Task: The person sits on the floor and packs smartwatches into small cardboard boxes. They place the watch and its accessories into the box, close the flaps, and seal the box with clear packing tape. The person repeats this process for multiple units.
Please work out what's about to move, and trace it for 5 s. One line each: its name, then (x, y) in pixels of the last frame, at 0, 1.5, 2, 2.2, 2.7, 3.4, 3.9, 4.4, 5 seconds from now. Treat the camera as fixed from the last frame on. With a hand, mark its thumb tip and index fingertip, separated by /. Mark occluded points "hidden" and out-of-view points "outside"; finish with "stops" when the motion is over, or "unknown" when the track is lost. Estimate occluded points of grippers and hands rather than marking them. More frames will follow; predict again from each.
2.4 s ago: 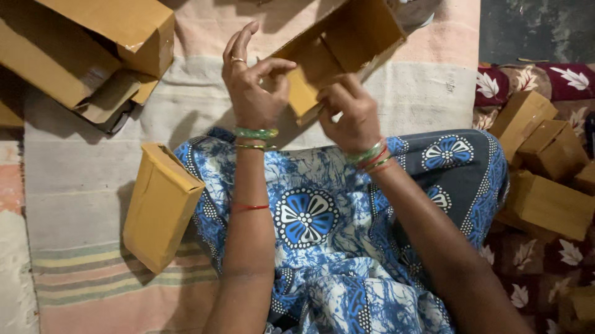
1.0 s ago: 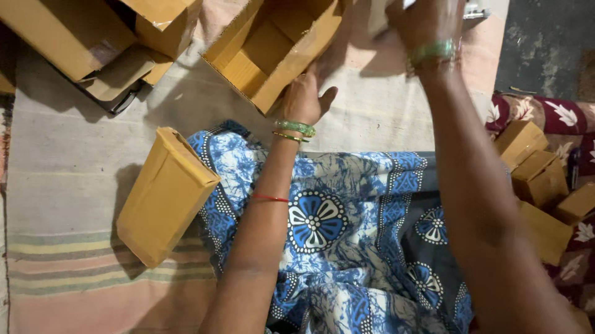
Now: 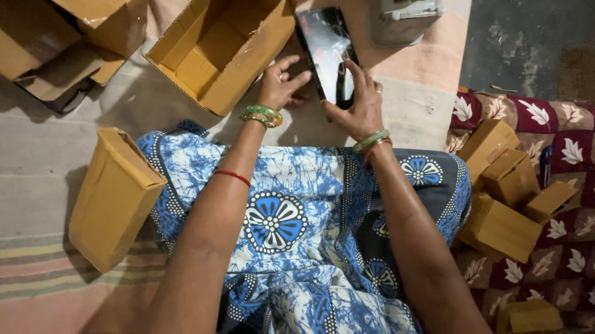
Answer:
black smartwatch box lid: (326, 51) (348, 61) (368, 61) (371, 60) (368, 63) (367, 63) (367, 59) (336, 60) (332, 62)
white tray with smartwatch and accessories: hidden (318, 66) (292, 36) (275, 27) (270, 26) (273, 27) (322, 50) (316, 60) (316, 64)
left hand: (308, 74)/(299, 58) (300, 66)/(296, 69) (259, 28)/(249, 13) (246, 20)/(238, 15) (241, 21)/(231, 14) (245, 22)/(233, 11) (311, 48)/(299, 40) (313, 45)/(310, 54) (324, 64)/(313, 23)
right hand: (326, 106)/(349, 59) (359, 80)/(355, 59) (400, 63)/(378, 58) (401, 64)/(377, 59) (397, 63)/(379, 62) (388, 69)/(370, 56) (361, 91)/(385, 31) (335, 105)/(354, 42) (338, 115)/(345, 49)

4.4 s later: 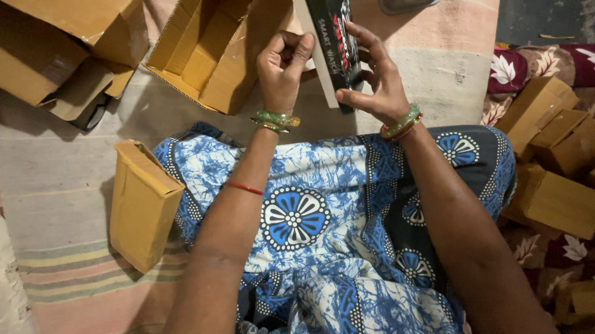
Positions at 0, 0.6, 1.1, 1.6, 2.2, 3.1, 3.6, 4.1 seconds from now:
wide brown cardboard box: (210, 52) (210, 52) (210, 52) (210, 52) (210, 52) (250, 70) (268, 63) (274, 58)
black smartwatch box lid: (335, 48) (329, 52) (329, 54) (318, 50) (362, 36) (290, 38) (259, 39) (269, 47)
left hand: (310, 36)/(308, 45) (320, 55)/(307, 12) (320, 55)/(296, 6) (327, 57)/(312, 22) (287, 31)/(289, 29) (261, 77)/(211, 28) (256, 75)/(210, 24) (259, 77)/(217, 23)
right hand: (338, 97)/(352, 27) (340, 107)/(343, 36) (343, 105)/(342, 38) (326, 119)/(338, 44) (400, 59)/(404, 33) unknown

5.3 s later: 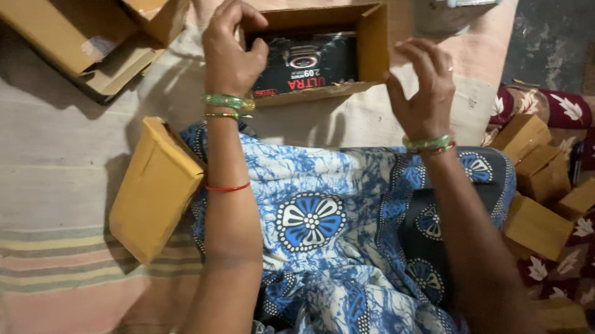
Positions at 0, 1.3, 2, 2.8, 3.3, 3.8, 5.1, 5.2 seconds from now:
wide brown cardboard box: (314, 54) (341, 60) (334, 81) (328, 90) (330, 91) (325, 86) (321, 77) (324, 78)
black smartwatch box lid: (307, 65) (339, 72) (347, 83) (337, 84) hidden hidden hidden hidden
left hand: (255, 40)/(255, 27) (277, 32)/(273, 15) (298, 87)/(292, 49) (293, 89)/(271, 67) (279, 78)/(275, 75) (281, 84)/(270, 76) (274, 89)/(284, 76) (302, 95)/(308, 77)
right hand: (388, 71)/(401, 46) (384, 94)/(400, 62) (382, 109)/(395, 105) (371, 112)/(383, 79) (366, 97)/(409, 62) (376, 86)/(383, 68) (368, 81)/(371, 76) (368, 80)/(370, 76)

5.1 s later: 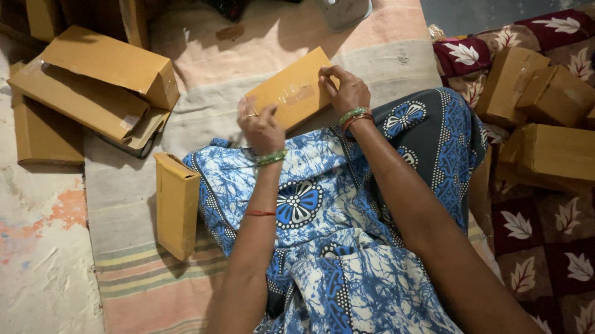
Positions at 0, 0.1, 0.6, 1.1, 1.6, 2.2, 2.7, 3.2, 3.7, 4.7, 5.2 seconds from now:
strip of clear tape: hidden hidden hidden hidden outside (362, 5) (307, 86) (292, 91) (295, 96) stops
left hand: (268, 115)/(269, 103) (286, 110)/(284, 96) (308, 120)/(294, 93) (310, 118)/(295, 93) (309, 120)/(295, 91) (312, 121)/(297, 90) (299, 121)/(291, 92) (307, 123)/(279, 94) (309, 127)/(279, 91) (273, 106)/(248, 104) (257, 102)/(253, 102)
right hand: (321, 78)/(324, 74) (320, 78)/(324, 75) (344, 26)/(358, 7) outside outside outside/(367, 4) (314, 85)/(308, 79) (294, 103)/(286, 76) (302, 82)/(344, 26) (291, 100)/(295, 69) (327, 66)/(329, 46)

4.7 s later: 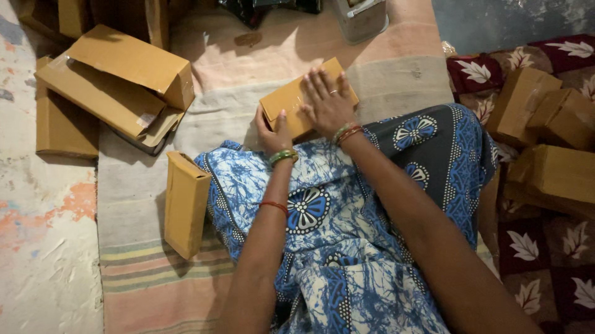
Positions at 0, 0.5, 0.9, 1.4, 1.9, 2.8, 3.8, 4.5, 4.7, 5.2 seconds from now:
wide brown cardboard box: (305, 100) (304, 99) (304, 98) (304, 101) (309, 98) (303, 101) (305, 99) (314, 84) (316, 87) (324, 92)
left hand: (282, 109)/(257, 106) (267, 105)/(263, 105) (270, 104)/(264, 106) (269, 111)/(263, 107) (267, 108)/(263, 106) (268, 106)/(263, 104) (271, 108)/(269, 119) (288, 121)/(271, 104) (280, 118)/(284, 112) (292, 117)/(285, 112)
right hand: (301, 105)/(306, 75) (337, 73)/(339, 54) (325, 81)/(341, 65) (341, 70)/(343, 69) (282, 134)/(271, 108) (338, 83)/(323, 56) (329, 84)/(349, 83) (367, 51)/(352, 63) (354, 63)/(359, 59) (311, 110)/(300, 84)

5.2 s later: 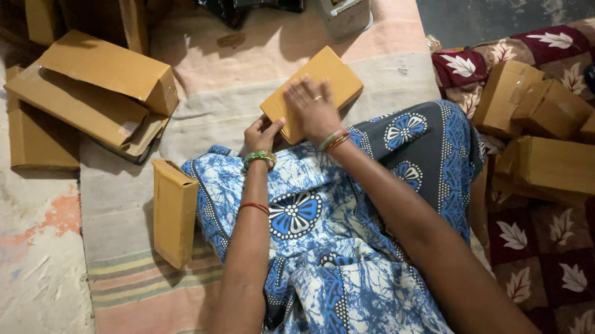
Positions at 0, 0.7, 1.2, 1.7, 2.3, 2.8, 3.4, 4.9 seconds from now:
wide brown cardboard box: (311, 95) (305, 98) (307, 98) (304, 101) (333, 76) (540, 61) (518, 123) (518, 123)
narrow brown cardboard box: (175, 213) (175, 213) (175, 213) (175, 213) (175, 213) (175, 213) (175, 232) (310, 114)
left hand: (280, 121)/(273, 116) (280, 121)/(277, 133) (281, 123)/(279, 133) (278, 124)/(279, 129) (269, 120)/(272, 115) (287, 124)/(285, 118) (217, 180)/(166, 170) (283, 110)/(256, 99)
right hand: (299, 114)/(287, 88) (333, 74)/(342, 55) (334, 75)/(345, 66) (336, 81)/(344, 76) (367, 64)/(384, 51) (524, 82)/(527, 82) (513, 75)/(514, 72) (339, 45)/(344, 33)

